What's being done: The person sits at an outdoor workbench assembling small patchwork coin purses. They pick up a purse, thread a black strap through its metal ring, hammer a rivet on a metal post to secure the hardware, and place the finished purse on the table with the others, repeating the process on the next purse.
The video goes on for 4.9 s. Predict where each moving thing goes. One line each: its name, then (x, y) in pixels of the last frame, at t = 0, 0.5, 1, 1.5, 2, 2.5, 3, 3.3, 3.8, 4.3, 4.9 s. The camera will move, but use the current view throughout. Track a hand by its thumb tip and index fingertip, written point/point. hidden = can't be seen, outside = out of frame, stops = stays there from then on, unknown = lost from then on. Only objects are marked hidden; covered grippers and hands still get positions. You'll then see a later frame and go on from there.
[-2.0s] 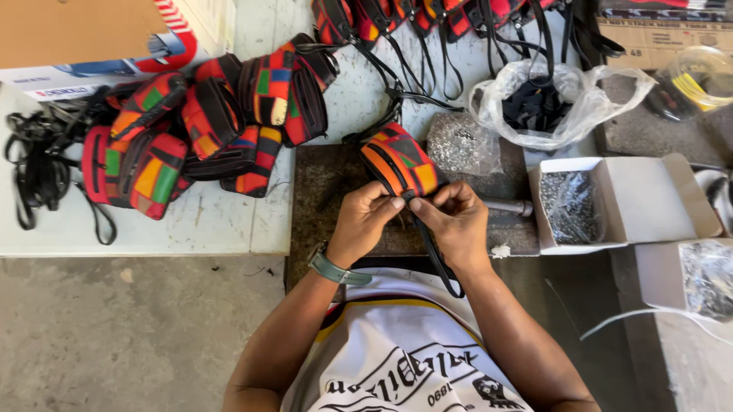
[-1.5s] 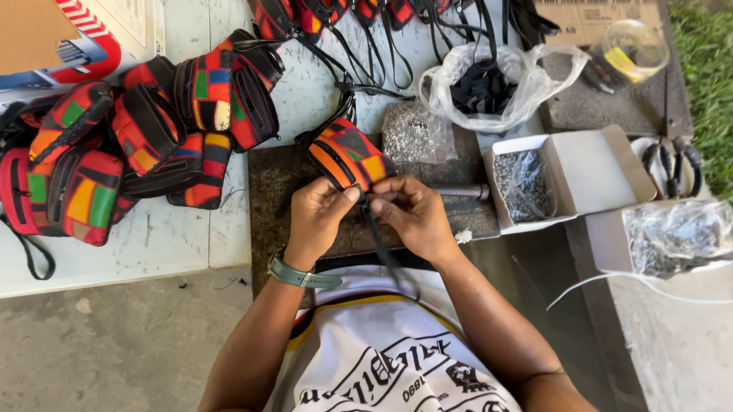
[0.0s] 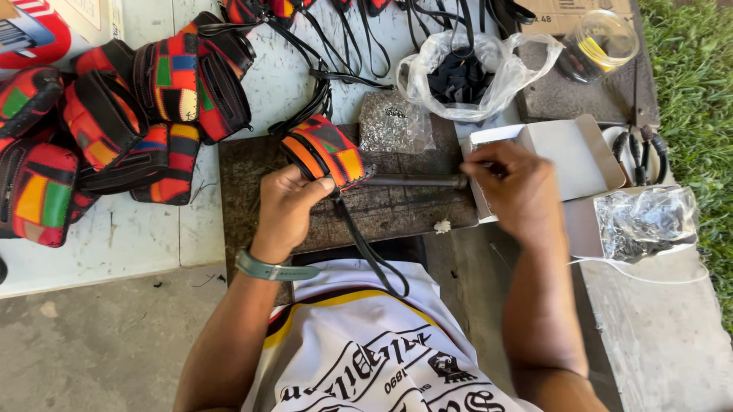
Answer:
patchwork coin purse with black strap: (322, 154) (324, 136) (335, 129) (333, 123) (333, 118) (320, 123) (317, 135) (310, 156) (313, 156) (330, 165) (349, 164)
left hand: (329, 182)/(335, 168) (321, 147)/(332, 136) (337, 160)/(344, 151) (347, 168)/(346, 165) (353, 167)/(352, 159) (357, 178)/(355, 166) (359, 192)/(358, 179) (345, 185)/(341, 185) (317, 169)/(327, 151) (328, 169)/(339, 150) (324, 146)/(342, 143)
right hand: (471, 170)/(471, 165) (497, 169)/(498, 171) (502, 161)/(503, 151) (375, 192)/(372, 187) (362, 184)/(370, 156) (367, 179)/(390, 153) (370, 187)/(376, 137) (359, 187)/(360, 148) (347, 189)/(345, 150) (346, 230)/(354, 182) (377, 140)/(392, 129)

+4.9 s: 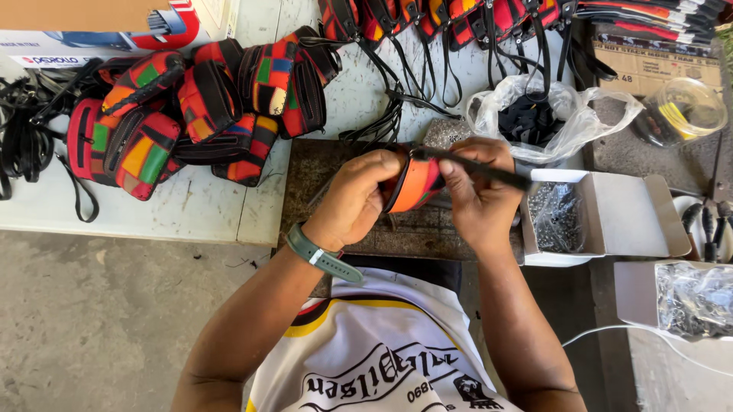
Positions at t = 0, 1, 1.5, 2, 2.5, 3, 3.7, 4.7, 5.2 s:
patchwork coin purse with black strap: (412, 183) (408, 198) (408, 202) (425, 191) (421, 189) (418, 180) (412, 178) (390, 298) (356, 311)
left hand: (393, 162)/(409, 163) (401, 185)/(401, 186) (398, 195)/(398, 202) (406, 185)/(402, 186) (400, 188)/(398, 188) (404, 194)/(406, 191) (418, 213)/(416, 198) (389, 265)/(386, 268) (343, 196)/(321, 194)
right hand: (444, 166)/(461, 158) (426, 194)/(423, 182) (425, 203)/(446, 149) (545, 218)/(541, 216) (558, 200)/(562, 194) (418, 206)/(442, 192) (433, 211)/(468, 206) (414, 334)/(412, 277) (379, 333)/(387, 304)

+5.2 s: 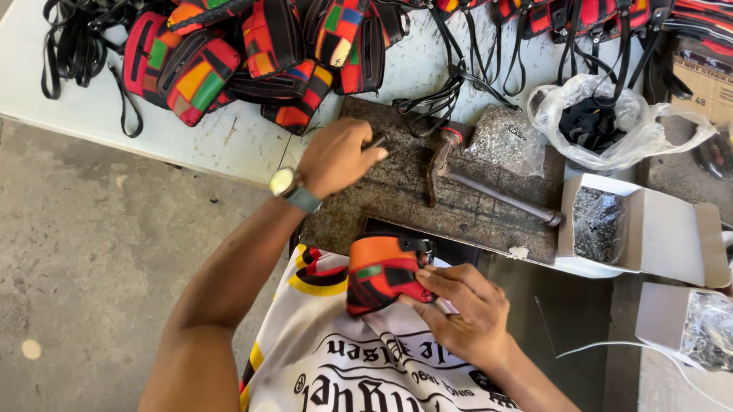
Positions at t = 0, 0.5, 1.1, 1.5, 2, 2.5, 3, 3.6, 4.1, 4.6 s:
patchwork coin purse with black strap: (387, 275) (333, 260) (339, 264) (347, 264) (352, 260) (354, 258) (356, 257) (351, 253) (322, 257) (313, 248)
claw hammer with red face: (475, 185) (475, 185) (475, 185) (465, 178) (581, 124) (508, 154) (460, 172) (461, 189) stops
metal rivet punch: (373, 143) (346, 119) (339, 228) (349, 231) (352, 234) (354, 232) (349, 229) (321, 216) (291, 208) (258, 218)
left hand: (388, 163)/(365, 158) (355, 128)/(345, 121) (345, 237)/(347, 227) (350, 240)/(353, 227) (352, 244)/(350, 227) (353, 243)/(351, 225) (352, 238)/(348, 224) (335, 222)/(333, 210) (305, 216)/(302, 206) (275, 214)/(276, 212)
right hand: (405, 300)/(421, 273) (363, 272)/(363, 254) (363, 277)/(360, 257) (462, 205)/(478, 180) (501, 169)/(518, 168) (675, 199)/(708, 182) (477, 199)/(477, 170) (380, 284)/(385, 245) (338, 290)/(333, 266) (268, 245)/(270, 229)

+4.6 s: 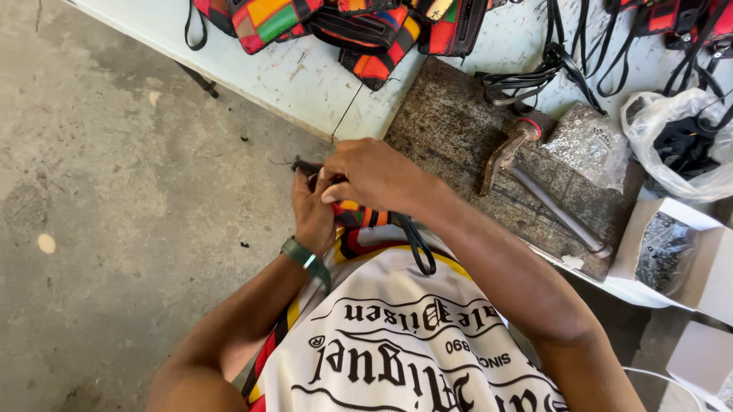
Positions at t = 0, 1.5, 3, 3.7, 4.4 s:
patchwork coin purse with black strap: (362, 213) (353, 201) (359, 197) stops
metal rivet punch: (312, 169) (301, 164) (342, 167) stops
left hand: (326, 169)/(327, 166) (306, 168)/(306, 163) (353, 180)/(346, 173) stops
right hand: (325, 200)/(328, 184) (335, 184)/(333, 173) (381, 204)/(385, 194) (396, 186)/(391, 158) (384, 200)/(378, 178)

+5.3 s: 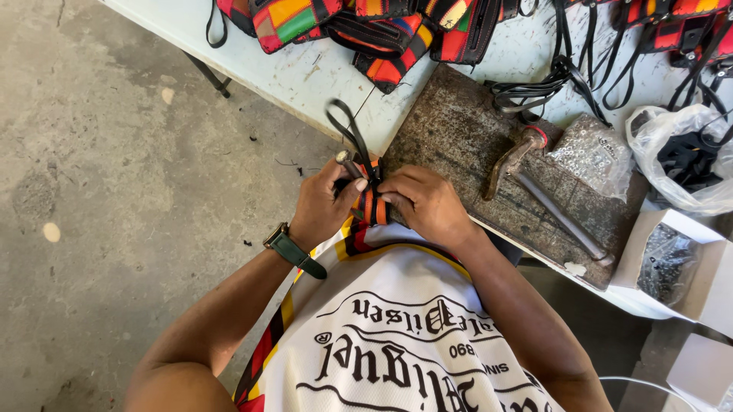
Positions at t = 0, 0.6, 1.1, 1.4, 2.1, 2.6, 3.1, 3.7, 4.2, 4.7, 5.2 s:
claw hammer with red face: (538, 193) (538, 193) (538, 193) (538, 193) (538, 193) (538, 193) (538, 193) (538, 193) (525, 188) (580, 153) (669, 190)
metal rivet punch: (352, 167) (351, 166) (347, 168) (348, 166) (347, 166) (348, 166) (348, 167) (355, 177) (367, 182) (383, 178) (382, 177)
left hand: (363, 181)/(358, 171) (362, 180)/(358, 171) (360, 180)/(356, 171) (361, 179)/(356, 172) (360, 179)/(354, 172) (361, 179)/(356, 174) (361, 181)/(356, 174) (365, 186)/(363, 179) (369, 191)/(373, 184) (379, 191)/(375, 181) (378, 190)/(374, 177)
right hand: (387, 198)/(386, 191) (389, 202)/(381, 192) (390, 213)/(381, 192) (393, 210)/(380, 188) (392, 203)/(382, 192) (388, 184)/(387, 179) (381, 198)/(382, 193) (393, 224)/(382, 196) (492, 207)/(503, 187) (549, 185)/(568, 193) (560, 213)/(587, 183)

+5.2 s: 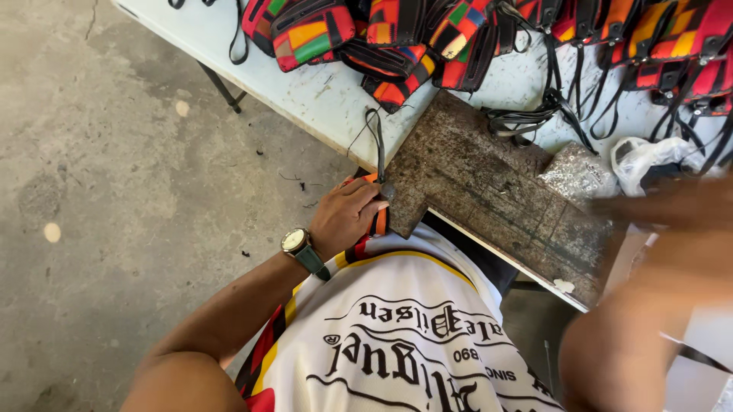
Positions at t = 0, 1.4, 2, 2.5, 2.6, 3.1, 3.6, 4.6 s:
patchwork coin purse with black strap: (373, 208) (382, 190) (545, 198) (637, 160) (642, 157) (642, 140) (594, 145) (545, 157)
claw hammer with red face: (653, 208) (552, 192) stops
metal rivet punch: (387, 192) (353, 104) (507, 90) (526, 95) (532, 96) stops
left hand: (383, 204)/(379, 191) (368, 119)/(368, 111) (488, 103)/(486, 98) (596, 152)/(627, 99) (622, 181)/(666, 124) (597, 202)/(644, 147) (582, 79)/(551, 112) (560, 162)/(561, 131)
right hand: (556, 226)/(580, 199) (429, 247)/(417, 223) (545, 229)/(550, 209) (596, 200)/(600, 184) (593, 200)/(594, 184) (636, 204)/(632, 175) (695, 194)/(644, 154) (584, 159)/(553, 150)

